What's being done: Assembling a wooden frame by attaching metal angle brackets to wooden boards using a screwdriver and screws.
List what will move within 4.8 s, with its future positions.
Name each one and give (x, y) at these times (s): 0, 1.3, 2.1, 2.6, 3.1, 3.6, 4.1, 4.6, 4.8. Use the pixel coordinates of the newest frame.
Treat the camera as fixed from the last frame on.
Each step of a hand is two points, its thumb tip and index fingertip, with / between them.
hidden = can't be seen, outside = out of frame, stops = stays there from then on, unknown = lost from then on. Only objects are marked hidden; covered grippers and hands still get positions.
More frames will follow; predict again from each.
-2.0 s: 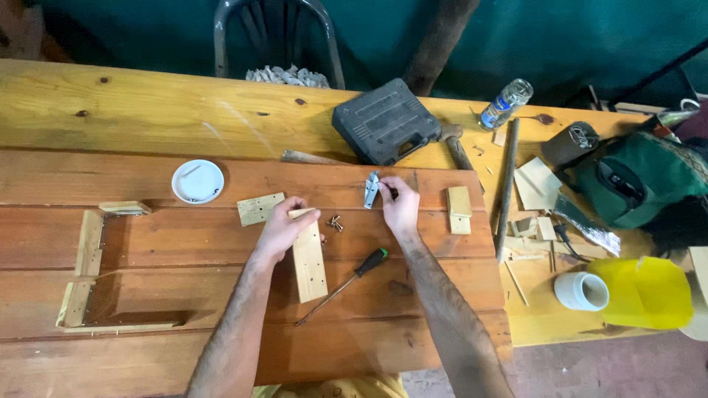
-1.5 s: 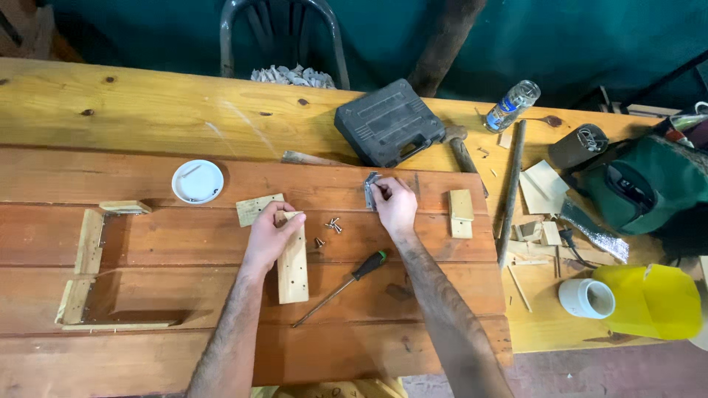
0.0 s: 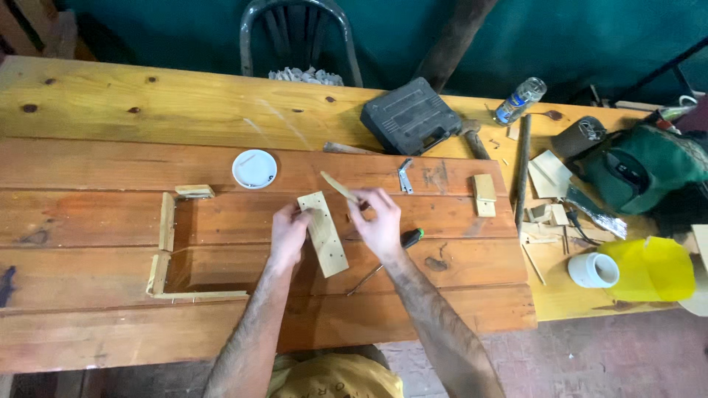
long drilled wooden board: (323, 233) (393, 209) (511, 253) stops
short drilled wooden board: (340, 187) (387, 192) (507, 230) stops
small L-shaped bracketed wooden assembly: (170, 210) (170, 210) (170, 210) (170, 210) (170, 210) (358, 174) (376, 172) (389, 196) (392, 190)
left hand: (313, 207)/(312, 202) (371, 196)/(366, 181) (375, 203)/(378, 194) (373, 203)/(378, 195) (336, 184)/(326, 172) (343, 194)/(342, 190) (362, 182)/(364, 169) (388, 208)/(381, 173) (390, 211)/(386, 180)
right hand: (350, 201)/(348, 193) (380, 215)/(394, 200) (383, 216)/(384, 207) (380, 214)/(375, 207) (374, 188)/(381, 171) (382, 185)/(384, 174) (397, 190)/(407, 171) (403, 214)/(410, 196) (398, 217)/(403, 198)

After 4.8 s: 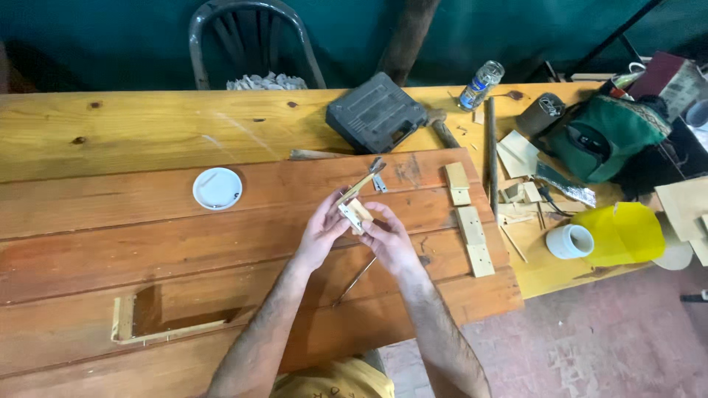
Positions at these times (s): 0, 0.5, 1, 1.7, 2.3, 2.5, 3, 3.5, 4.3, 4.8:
black and green screwdriver: (366, 269) (368, 259) (383, 240) (373, 208) (366, 209) (362, 211) (364, 212) (365, 209) (354, 238) (350, 237)
small L-shaped bracketed wooden assembly: (354, 197) (337, 194) (319, 191) (318, 197) (315, 196) (314, 197) (315, 198) (311, 196) (299, 186) (320, 196)
left hand: (352, 220)/(345, 188) (331, 220)/(328, 187) (318, 216)/(315, 185) (312, 209)/(316, 185) (313, 211)/(314, 185) (315, 212)/(315, 187) (319, 212)/(316, 186) (313, 210)/(312, 185) (299, 204)/(297, 178) (330, 221)/(319, 190)
right hand: (362, 224)/(365, 203) (380, 248)/(372, 241) (398, 243)/(390, 235) (405, 211)/(399, 208) (401, 211)/(395, 208) (396, 213)/(392, 210) (398, 211)/(407, 211) (393, 213)/(400, 209) (369, 246)/(376, 236) (329, 214)/(327, 210)

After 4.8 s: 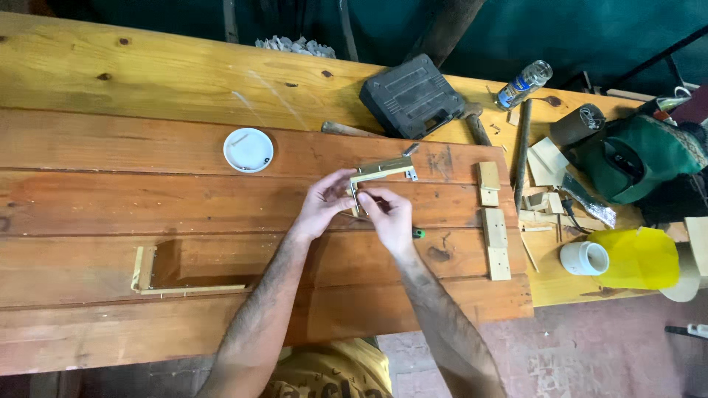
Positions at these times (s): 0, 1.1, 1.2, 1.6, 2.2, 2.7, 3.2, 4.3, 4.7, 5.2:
black and green screwdriver: (414, 232) (414, 232) (414, 232) (414, 232) (414, 232) (414, 232) (414, 232) (407, 218) (405, 216) (398, 213)
small L-shaped bracketed wooden assembly: (367, 177) (368, 180) (368, 179) (364, 176) (362, 178) (362, 178) (362, 178) (346, 176) stops
left hand: (360, 204)/(353, 170) (361, 210)/(356, 172) (361, 206)/(355, 169) (353, 193)/(358, 167) (340, 186)/(350, 170) (340, 182)/(352, 171) (342, 177)/(352, 173) (325, 171)/(331, 168) (332, 177)/(330, 171) (338, 183)/(336, 169)
right hand: (361, 196)/(359, 192) (359, 200)/(356, 195) (369, 193)/(367, 187) (379, 175)/(381, 166) (377, 176)/(378, 172) (378, 180)/(380, 173) (377, 180)/(380, 173) (428, 241)/(429, 225) (424, 233)/(425, 227) (419, 229)/(418, 224)

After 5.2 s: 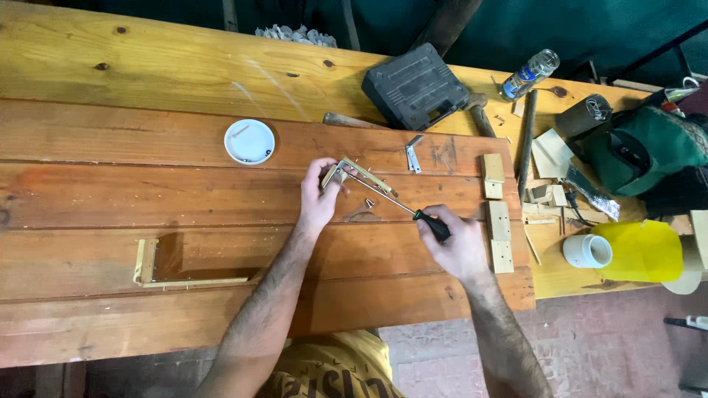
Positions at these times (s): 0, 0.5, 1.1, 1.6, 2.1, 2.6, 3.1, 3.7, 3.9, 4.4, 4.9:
black and green screwdriver: (403, 207) (398, 207) (397, 205) (397, 208) (396, 203) (395, 201) (383, 214) (379, 218) stops
small L-shaped bracketed wooden assembly: (351, 169) (352, 169) (351, 167) (353, 167) (350, 163) (351, 164) (342, 158) (344, 160) (348, 165) stops
left hand: (341, 176)/(339, 162) (344, 179)/(341, 165) (338, 178)/(336, 164) (343, 180)/(336, 169) (341, 180)/(331, 169) (340, 178)/(334, 169) (329, 168)/(325, 161) (334, 173)/(326, 167) (337, 178)/(328, 173) stops
right hand: (423, 222)/(422, 218) (416, 222)/(418, 220) (411, 219)/(420, 208) (411, 220)/(417, 223) (413, 220)/(423, 212) (412, 215)/(420, 203) (401, 230)/(410, 222) (377, 202)/(376, 203) (346, 181)/(348, 180) (341, 177)/(345, 170) (342, 173)/(341, 172)

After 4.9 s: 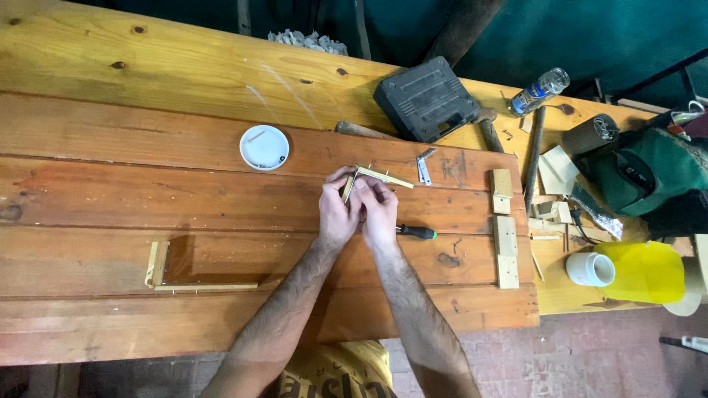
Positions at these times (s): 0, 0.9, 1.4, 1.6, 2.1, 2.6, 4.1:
small L-shaped bracketed wooden assembly: (365, 174) (366, 173) (366, 174) (364, 173) (366, 173) (366, 174) (345, 172)
left hand: (354, 186)/(347, 180) (357, 185)/(347, 178) (358, 186)/(349, 178) (353, 186)/(346, 179) (353, 186)/(348, 178) (355, 186)/(348, 179) (339, 181)/(336, 169)
right hand: (356, 181)/(355, 179) (358, 183)/(369, 183) (359, 181)/(360, 177) (358, 182)/(359, 175) (355, 184)/(358, 176) (360, 187)/(373, 187) (383, 214)/(385, 207)

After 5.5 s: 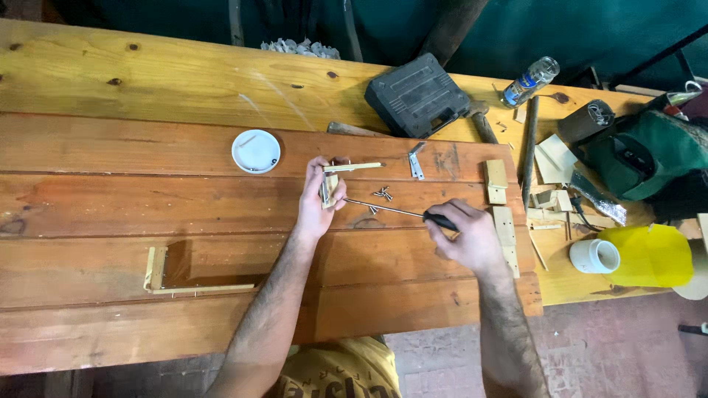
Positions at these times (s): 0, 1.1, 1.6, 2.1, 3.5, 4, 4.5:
black and green screwdriver: (406, 212) (392, 213) (392, 212) (393, 214) (395, 216) (393, 228) (369, 228)
left hand: (317, 165)/(324, 165) (327, 169)/(327, 168) (325, 165)/(327, 164) (326, 164)/(326, 163) (330, 164)/(329, 163) (320, 165)/(320, 164) (340, 183)/(324, 160)
right hand: (425, 221)/(426, 216) (413, 219)/(417, 210) (407, 221)/(419, 218) (413, 223)/(418, 214) (405, 223)/(420, 222) (400, 237)/(408, 226) (369, 228)/(375, 220)

